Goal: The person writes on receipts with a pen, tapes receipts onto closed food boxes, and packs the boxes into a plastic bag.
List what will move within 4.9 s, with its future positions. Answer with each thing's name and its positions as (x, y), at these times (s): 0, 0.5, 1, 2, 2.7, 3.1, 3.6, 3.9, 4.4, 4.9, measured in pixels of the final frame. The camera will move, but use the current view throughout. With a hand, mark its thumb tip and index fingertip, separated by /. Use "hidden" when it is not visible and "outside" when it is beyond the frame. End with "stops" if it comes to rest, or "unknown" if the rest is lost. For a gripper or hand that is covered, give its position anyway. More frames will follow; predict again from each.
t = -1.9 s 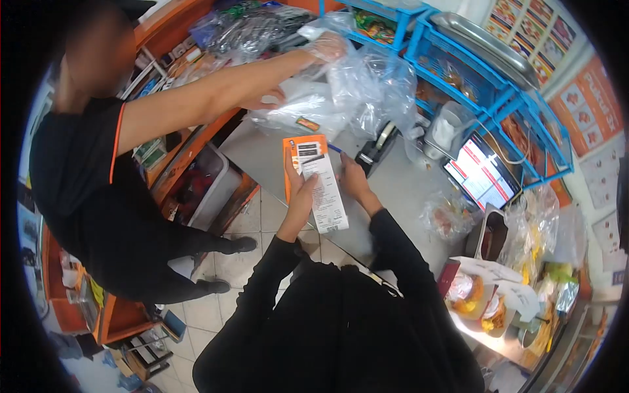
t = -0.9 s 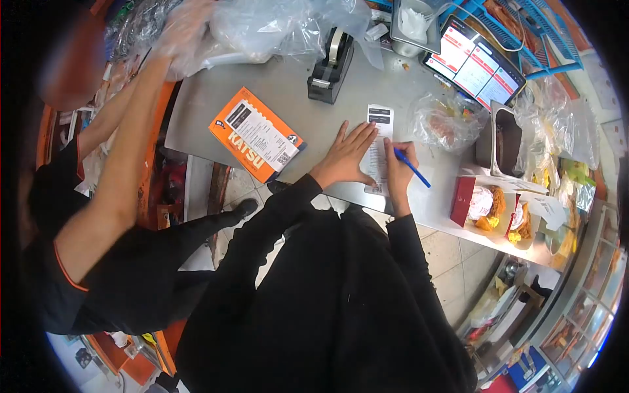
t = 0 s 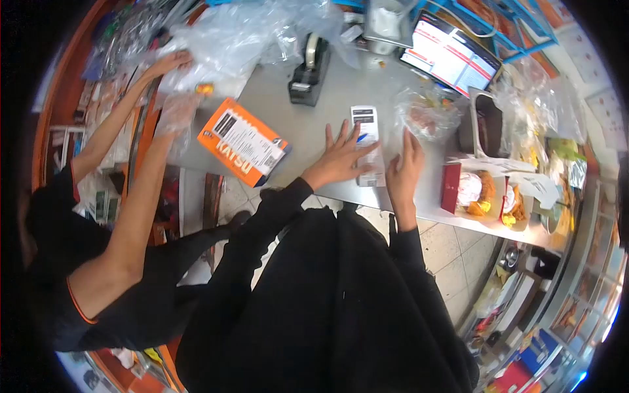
red and white chicken box: (470, 191) (454, 187) (428, 175) (419, 169) (430, 176) (431, 169) (445, 177) (442, 175) (444, 177) (439, 176)
left hand: (372, 171)/(372, 138) (437, 162)/(428, 115) (429, 122)/(430, 123) (385, 146)/(410, 135) (392, 177)/(413, 159) (398, 192)/(418, 180) (411, 190)/(426, 184) (416, 190)/(431, 184) stops
right hand: (395, 157)/(408, 131) (419, 195)/(427, 182) (460, 148)/(455, 141) (451, 186)/(455, 171) (440, 217)/(454, 198) (431, 209)/(447, 196) (325, 79)/(325, 83) (299, 108)/(297, 125) (409, 153)/(406, 163) (429, 199)/(427, 206)

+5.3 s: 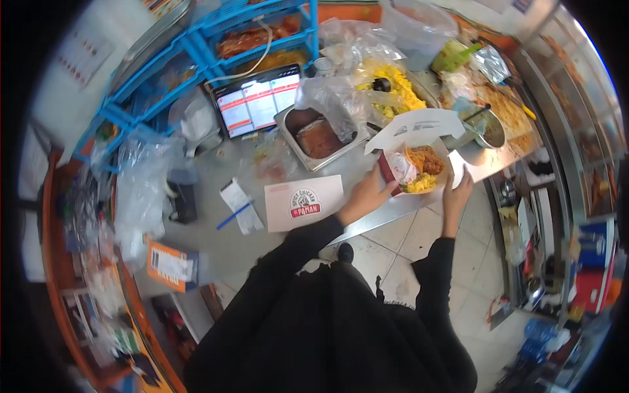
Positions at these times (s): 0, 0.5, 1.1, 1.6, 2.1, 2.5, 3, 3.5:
red and white chicken box: (417, 168) (380, 203) (301, 205) (295, 204) (308, 202) stops
left hand: (391, 185)/(379, 164) (337, 218)/(334, 185) (260, 161)/(259, 148) (247, 140)/(255, 135) (254, 194)/(271, 177) (264, 197)/(269, 176) (268, 233)/(269, 208) (283, 246)/(283, 223)
right hand: (451, 176)/(458, 171) (427, 210)/(425, 208) (338, 150)/(337, 148) (338, 130)/(334, 125) (358, 193)/(346, 180) (346, 186)/(342, 173) (343, 232)/(338, 211) (348, 228)/(341, 207)

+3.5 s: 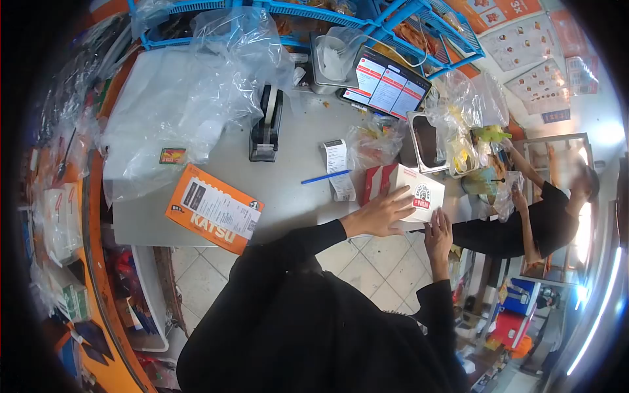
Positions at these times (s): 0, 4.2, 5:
right hand: (426, 225)/(433, 210) (356, 112)/(360, 98) (309, 118)/(306, 122)

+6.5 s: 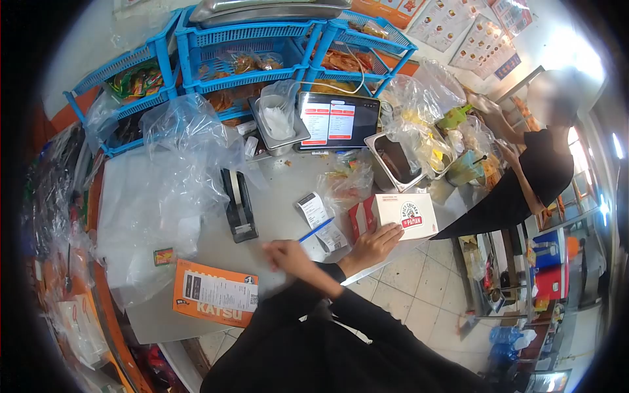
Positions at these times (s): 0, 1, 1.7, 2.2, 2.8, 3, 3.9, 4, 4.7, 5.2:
white paper receipt: (321, 222) (321, 222) (303, 199) (225, 269) (203, 301) (212, 295) (420, 251) (423, 246) (413, 233) (407, 228)
red and white chicken box: (404, 216) (409, 217) (402, 221) (402, 221) (402, 221) (402, 221) (385, 218) (380, 218) (408, 225) (398, 224)
left hand: (393, 244)/(400, 232) (394, 243)/(401, 231) (314, 212)/(309, 199) (246, 280)/(188, 245) (214, 308)/(162, 282) (227, 309)/(178, 276) (418, 263)/(405, 222) (421, 256)/(408, 217) (408, 238)/(398, 209) (405, 235)/(387, 215)
right hand: (268, 246)/(271, 256) (401, 240)/(392, 249) (328, 255)/(328, 246) (263, 230)/(263, 221) (251, 222)/(252, 234) (249, 235)/(251, 247) (406, 215)/(422, 188) (403, 218)/(420, 192) (583, 294)/(587, 265) (573, 296)/(574, 282)

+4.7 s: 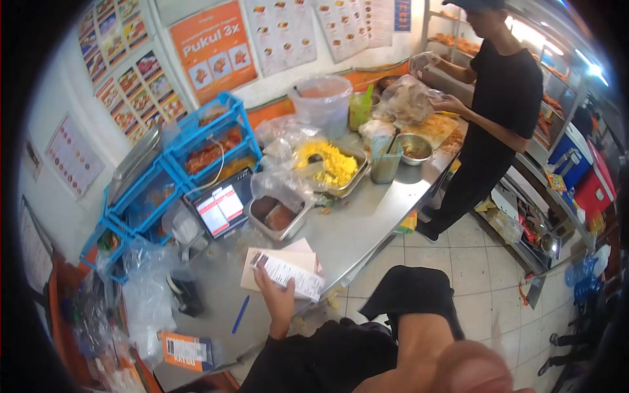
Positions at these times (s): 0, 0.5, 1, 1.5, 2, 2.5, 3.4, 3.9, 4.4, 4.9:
white paper receipt: (288, 276) (285, 273) (281, 276) (281, 277) (280, 276) (271, 265) (279, 272) (280, 279) (283, 276) (287, 277)
left hand: (292, 281)/(258, 262) (294, 278)/(259, 270) (290, 277)/(254, 272) (289, 280)/(263, 265) (291, 281)/(269, 265) (287, 272)/(270, 259) (292, 284)/(274, 270) (312, 299)/(284, 302) (307, 307)/(283, 310) (309, 308)/(285, 306)
right hand: (511, 383)/(363, 337) outside/(224, 372) (293, 255)/(293, 227) (262, 248)/(258, 244) (252, 249)/(243, 230) (190, 295)/(195, 297) (202, 320)/(208, 321) (309, 286)/(313, 267) (322, 293)/(320, 289) (311, 299)/(317, 308)

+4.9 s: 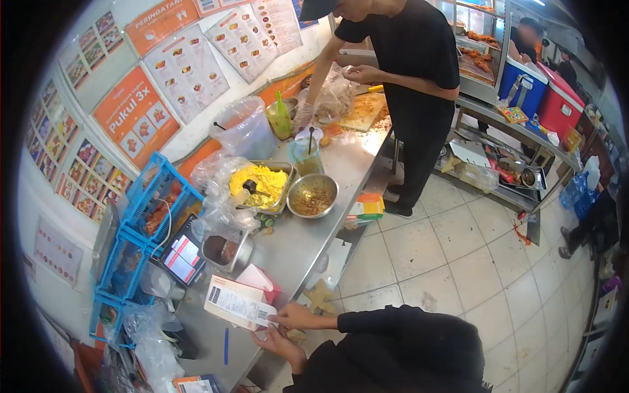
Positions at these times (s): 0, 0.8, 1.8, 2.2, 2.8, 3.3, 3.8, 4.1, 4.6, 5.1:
white paper receipt: (241, 305) (240, 304) (222, 297) stops
red and white chicken box: (236, 303) (237, 302) (223, 299) (229, 298) stops
clear plastic bag: (160, 366) (160, 366) (160, 366) (160, 366) (163, 369) (170, 363) (165, 370) (150, 357) (134, 361) (136, 381)
left hand: (269, 327)/(251, 330) (241, 322)/(236, 322) (234, 319)/(224, 318) (155, 379)/(160, 356) (162, 366)/(162, 361) (169, 365)/(165, 358) (141, 352)/(142, 349) (106, 339)/(109, 336) (84, 345)/(83, 343) (119, 370)/(113, 370)
right hand: (269, 318)/(282, 325) (270, 315)/(273, 318) (246, 297)/(240, 287) (204, 378)/(189, 362) (219, 357)/(211, 352) (216, 358)/(210, 353) (217, 358)/(212, 353) (218, 358)/(212, 353) (217, 358)/(212, 353) (196, 363)/(193, 354)

